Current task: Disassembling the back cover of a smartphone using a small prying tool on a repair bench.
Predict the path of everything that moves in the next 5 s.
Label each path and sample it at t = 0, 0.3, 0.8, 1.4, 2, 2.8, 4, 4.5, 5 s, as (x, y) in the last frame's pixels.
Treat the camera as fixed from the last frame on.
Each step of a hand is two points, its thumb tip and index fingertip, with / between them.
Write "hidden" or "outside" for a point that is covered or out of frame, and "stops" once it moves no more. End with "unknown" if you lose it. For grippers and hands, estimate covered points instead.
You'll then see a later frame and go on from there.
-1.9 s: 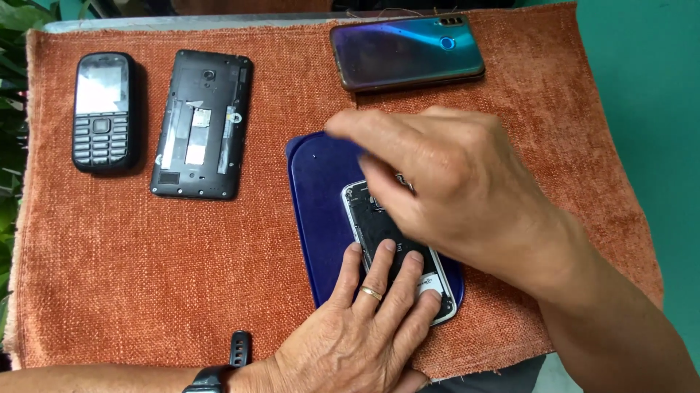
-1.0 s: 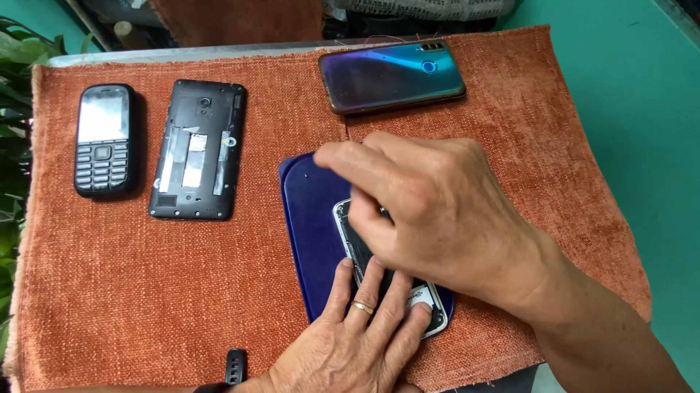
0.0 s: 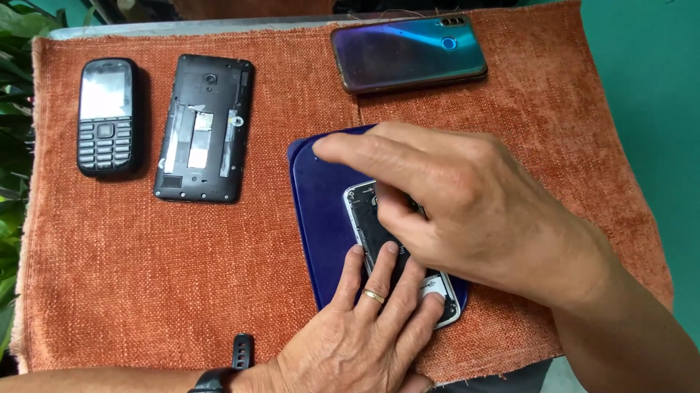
left hand: (436, 383)/(438, 298) (435, 385)/(436, 298) (437, 383)/(436, 298) (436, 383)/(437, 298) (434, 384)/(435, 297) (433, 384)/(435, 295) (420, 340)/(435, 299) (432, 376)/(436, 297) (434, 383)/(437, 295)
right hand: (391, 173)/(324, 140) (373, 165)/(329, 131) (364, 168)/(327, 134) (368, 175)/(317, 140) (363, 165)/(323, 118) (371, 149)/(329, 122) (379, 165)/(345, 132) (365, 166)/(333, 133) (369, 164)/(326, 135)

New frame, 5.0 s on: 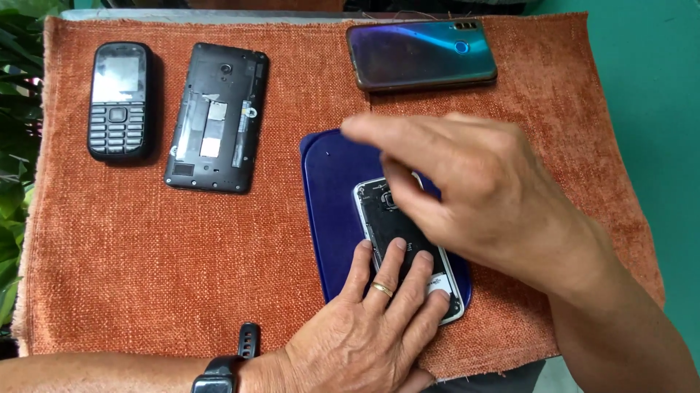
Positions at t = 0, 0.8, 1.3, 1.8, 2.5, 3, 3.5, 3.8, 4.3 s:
small thin screwdriver-like prying tool: hidden hidden (416, 175) (413, 169) (410, 160) (407, 154) (404, 148) (408, 143) hidden
left hand: (436, 378)/(443, 292) (436, 376)/(443, 293) (437, 378)/(441, 293) (437, 375)/(442, 292) (437, 370)/(468, 354) (424, 342)/(435, 301) (424, 340)/(430, 297) (420, 345)/(444, 300) (431, 330)/(447, 309)
right hand: (388, 159)/(350, 128) (391, 160)/(341, 124) (371, 152)/(353, 122) (387, 157)/(344, 127) (379, 153)/(361, 115) (396, 156)/(354, 111) (393, 136)/(375, 112) (406, 144)/(360, 117) (404, 151)/(397, 158)

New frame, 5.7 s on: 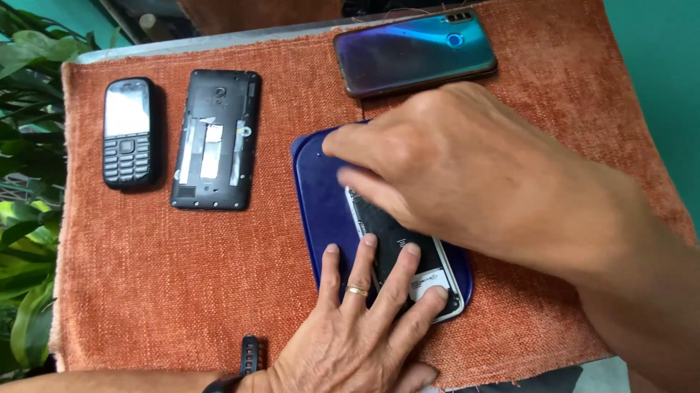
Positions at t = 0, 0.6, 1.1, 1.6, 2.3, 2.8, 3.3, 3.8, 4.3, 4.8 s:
small thin screwdriver-like prying tool: hidden hidden hidden hidden hidden hidden (392, 176) (388, 172) (383, 168) (379, 163)
left hand: (436, 376)/(441, 294) (444, 375)/(449, 299) (443, 383)/(452, 305) (441, 382)/(454, 304) (441, 381)/(456, 304) (439, 382)/(456, 305) (444, 389)/(458, 307) (447, 388)/(461, 306) (440, 383)/(458, 306) (438, 384)/(452, 306)
right hand: (355, 171)/(369, 179) (359, 176)/(335, 172) (354, 173)/(328, 165) (361, 177)/(314, 163) (373, 156)/(305, 128) (362, 152)/(323, 128) (383, 168)/(321, 128) (375, 155)/(334, 110) (366, 148)/(329, 111) (373, 166)/(309, 114)

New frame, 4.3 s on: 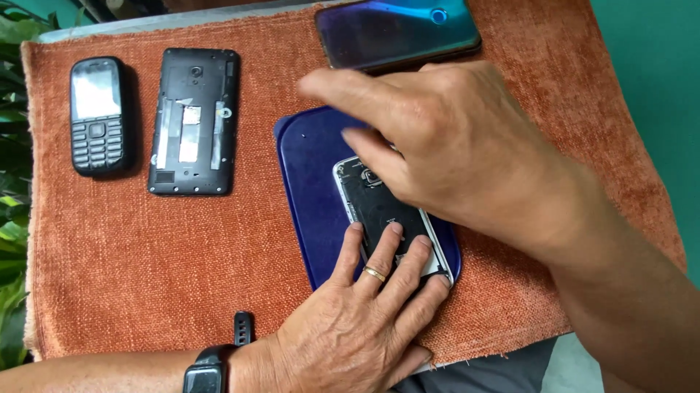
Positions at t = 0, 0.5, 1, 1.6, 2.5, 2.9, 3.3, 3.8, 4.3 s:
left hand: (431, 356)/(447, 279) (429, 356)/(441, 279) (431, 355)/(444, 279) (431, 355)/(445, 278) (431, 356)/(444, 280) (436, 349)/(441, 281) (436, 347)/(440, 279) (431, 369)/(435, 365) (462, 359)/(455, 354)
right hand: (350, 119)/(312, 78) (358, 139)/(290, 81) (334, 122)/(306, 89) (359, 130)/(287, 108) (343, 126)/(312, 96) (358, 124)/(327, 96) (356, 127)/(327, 94) (375, 144)/(315, 96) (358, 125)/(334, 101)

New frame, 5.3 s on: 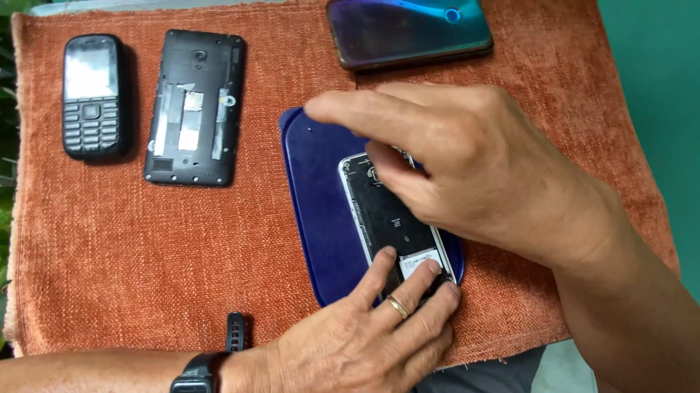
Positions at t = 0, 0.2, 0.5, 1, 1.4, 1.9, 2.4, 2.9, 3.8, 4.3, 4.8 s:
small thin screwdriver-like prying tool: hidden (395, 123) (392, 130) (390, 130) (390, 128) (390, 129) (384, 130) (377, 131) hidden hidden hidden
left hand: (424, 351)/(451, 328) (425, 351)/(452, 327) (430, 358)/(463, 341) (425, 362)/(473, 358) (427, 360)/(474, 349) (439, 346)/(443, 311) (426, 345)/(442, 313) (429, 349)/(447, 313) (424, 346)/(451, 318) (429, 355)/(457, 324) (437, 354)/(455, 324)
right hand: (372, 132)/(317, 102) (370, 118)/(335, 85) (360, 118)/(334, 89) (360, 120)/(328, 86) (369, 114)/(334, 83) (344, 112)/(334, 88) (360, 117)/(322, 86) (371, 110)/(319, 91) (361, 126)/(323, 89) (403, 114)/(341, 100) (409, 97)/(369, 95)

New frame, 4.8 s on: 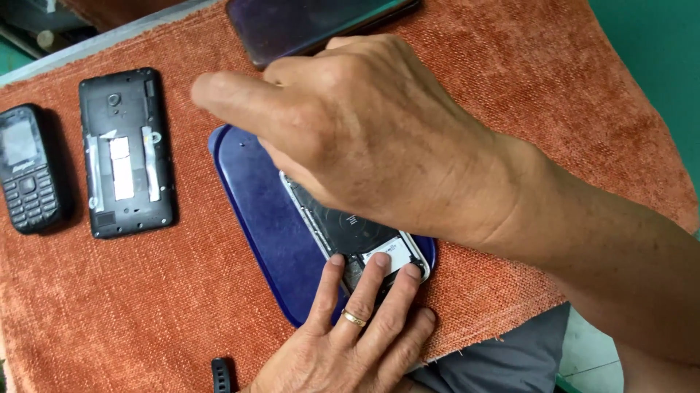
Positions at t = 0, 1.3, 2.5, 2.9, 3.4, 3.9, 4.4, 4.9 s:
left hand: (416, 346)/(431, 310) (399, 341)/(422, 307) (403, 338)/(419, 307) stops
right hand: (287, 90)/(231, 104) (238, 131)/(175, 118) (243, 133)/(194, 104) (256, 129)/(183, 102) (263, 123)/(190, 107) (242, 119)/(214, 114) (254, 139)/(184, 96) (247, 121)/(191, 112)

